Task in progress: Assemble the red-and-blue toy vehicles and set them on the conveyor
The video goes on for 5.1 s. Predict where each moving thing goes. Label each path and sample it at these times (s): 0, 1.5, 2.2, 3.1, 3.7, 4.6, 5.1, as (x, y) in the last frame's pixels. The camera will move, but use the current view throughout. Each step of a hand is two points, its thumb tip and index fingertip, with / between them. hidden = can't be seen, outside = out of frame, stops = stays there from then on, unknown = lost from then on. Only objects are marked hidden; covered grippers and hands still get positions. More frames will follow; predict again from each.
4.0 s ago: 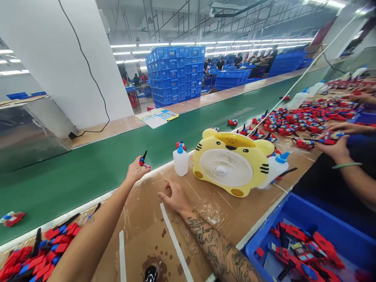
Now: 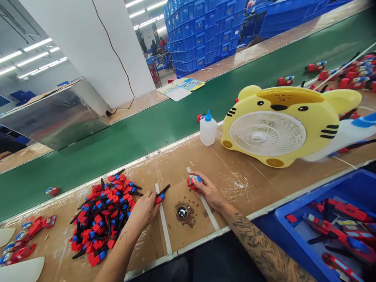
red toy truck cab: (194, 182) (189, 193) (174, 201) (187, 205) (199, 194) (186, 203) (176, 206)
red-and-blue toy arm with black barrel: (160, 197) (161, 206) (165, 196) (160, 213) (178, 220) (158, 210) (163, 200)
left hand: (157, 203)/(160, 195) (167, 213)/(165, 201) (165, 205)/(162, 191) (153, 224)/(156, 204) (172, 221)/(190, 219) (168, 215)/(166, 197) (167, 210)/(163, 195)
right hand: (195, 181)/(189, 174) (192, 205)/(188, 184) (175, 214)/(170, 188) (188, 221)/(181, 192) (204, 205)/(199, 183) (194, 217)/(192, 190) (176, 217)/(171, 194)

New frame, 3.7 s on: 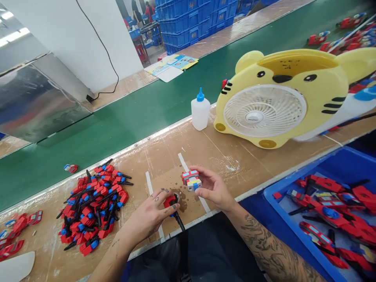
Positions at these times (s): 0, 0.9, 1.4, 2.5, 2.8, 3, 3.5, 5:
red toy truck cab: (191, 179) (177, 188) (169, 191) (169, 129) (169, 118) stops
red-and-blue toy arm with black barrel: (172, 204) (151, 196) (156, 187) (159, 123) (171, 114) stops
red toy truck cab: (71, 168) (71, 168) (71, 168) (71, 168) (71, 168) (71, 168) (94, 152) (193, 183)
left hand: (163, 209)/(181, 205) (157, 204)/(154, 186) (156, 200)/(152, 184) (155, 123)/(152, 122) (138, 144)/(136, 139) (123, 174)/(121, 172) (119, 181)/(123, 180) (164, 210)/(176, 209)
right hand: (194, 192)/(189, 169) (184, 204)/(182, 177) (165, 206)/(159, 184) (168, 156)/(168, 149) (160, 148)/(163, 146) (113, 148)/(109, 149) (114, 153)/(111, 152) (191, 193)/(187, 177)

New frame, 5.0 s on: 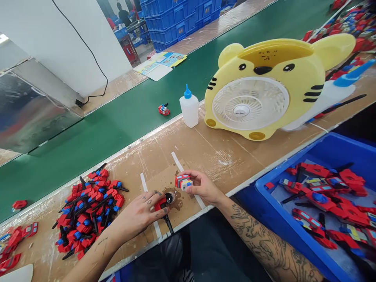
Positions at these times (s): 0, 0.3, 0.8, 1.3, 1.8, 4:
red toy truck cab: (184, 182) (183, 182) (181, 182) (164, 193) (139, 192) hidden
red-and-blue toy arm with black barrel: (161, 205) (161, 205) (158, 206) (137, 200) (131, 186) hidden
red toy truck cab: (19, 205) (19, 205) (19, 205) (19, 205) (19, 205) (64, 184)
left hand: (158, 211)/(171, 209) (158, 211)/(169, 210) (152, 211)/(171, 209) (148, 204)/(147, 186) (158, 189)/(149, 174) (106, 176)/(108, 170)
right hand: (184, 192)/(180, 176) (183, 194)/(179, 175) (182, 194)/(179, 173) (170, 207)/(169, 179) (158, 191)/(151, 176) (59, 183)/(57, 187)

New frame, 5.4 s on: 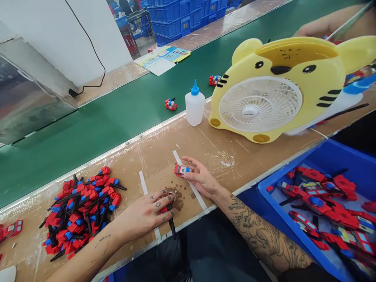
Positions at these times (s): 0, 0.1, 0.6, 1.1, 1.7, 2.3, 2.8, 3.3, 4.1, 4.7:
red toy truck cab: (183, 170) (185, 171) (192, 177) (189, 178) (174, 189) (138, 192) (139, 128) (130, 129) (115, 131) (115, 131)
red-and-blue toy arm with black barrel: (166, 209) (169, 208) (175, 211) (174, 206) (141, 202) hidden (119, 121) (136, 110) (104, 130) (104, 130)
white glue bottle with blue nozzle: (194, 107) (194, 107) (194, 107) (194, 107) (194, 107) (194, 107) (194, 107) (192, 108) (183, 127) (193, 179)
left hand: (166, 214)/(172, 213) (165, 214)/(172, 212) (162, 213)/(173, 212) (155, 210)/(172, 208) (152, 199)/(148, 180) (156, 186)/(142, 171) (148, 130)/(142, 127) (144, 123)/(139, 118) (154, 154)/(152, 145) (147, 153)/(149, 154)
right hand: (184, 177)/(183, 159) (184, 179)/(184, 160) (185, 186)/(185, 164) (185, 190)/(184, 169) (174, 206)/(173, 178) (152, 190)/(138, 176) (163, 135)/(173, 112) (187, 117)/(199, 104) (184, 123)/(184, 118) (194, 186)/(193, 172)

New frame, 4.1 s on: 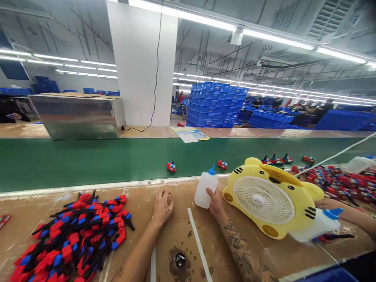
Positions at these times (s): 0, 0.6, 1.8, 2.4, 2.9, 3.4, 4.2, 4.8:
red toy truck cab: (171, 168) (171, 168) (171, 168) (171, 168) (171, 168) (211, 161) (187, 205) (219, 246)
red-and-blue toy arm with black barrel: (172, 164) (172, 164) (172, 164) (172, 164) (172, 164) (172, 176) (174, 201) (176, 220)
white glue bottle with blue nozzle: (206, 189) (213, 243) (216, 248) (214, 247) (213, 200) (210, 184) stops
left hand: (171, 201)/(172, 192) (167, 198)/(169, 200) (167, 198)/(168, 201) (167, 197)/(168, 200) (175, 182)/(174, 183) (204, 165)/(201, 163) (157, 203)/(168, 196) (182, 246)/(170, 212)
right hand: (208, 186)/(205, 181) (214, 251)/(208, 238) (218, 260)/(217, 242) (218, 263)/(214, 241) (211, 203)/(207, 193) (206, 192)/(215, 182) (197, 225)/(198, 215) (180, 245)/(185, 218)

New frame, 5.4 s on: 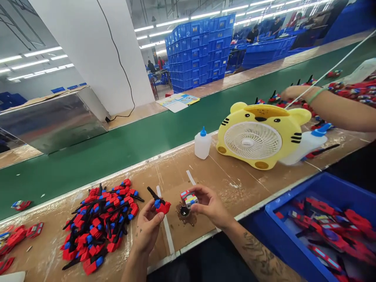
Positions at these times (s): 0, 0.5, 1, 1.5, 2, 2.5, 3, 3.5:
red toy truck cab: (189, 198) (202, 194) (200, 195) (201, 196) (183, 201) (178, 202) (154, 196) (133, 206)
red-and-blue toy arm with black barrel: (162, 205) (177, 225) (175, 224) (174, 221) (161, 203) (165, 200) (149, 188) (146, 196)
left hand: (164, 212)/(160, 198) (171, 226)/(187, 222) (171, 223)/(187, 221) (173, 221)/(187, 218) (169, 207)/(163, 196) (172, 206)/(167, 193) (159, 195)/(153, 183) (127, 200)/(147, 181)
right hand: (190, 208)/(189, 192) (205, 196)/(206, 188) (206, 198)/(207, 188) (207, 199)/(207, 189) (190, 210)/(189, 190) (179, 212)/(178, 193) (158, 206)/(152, 187) (202, 184)/(206, 173)

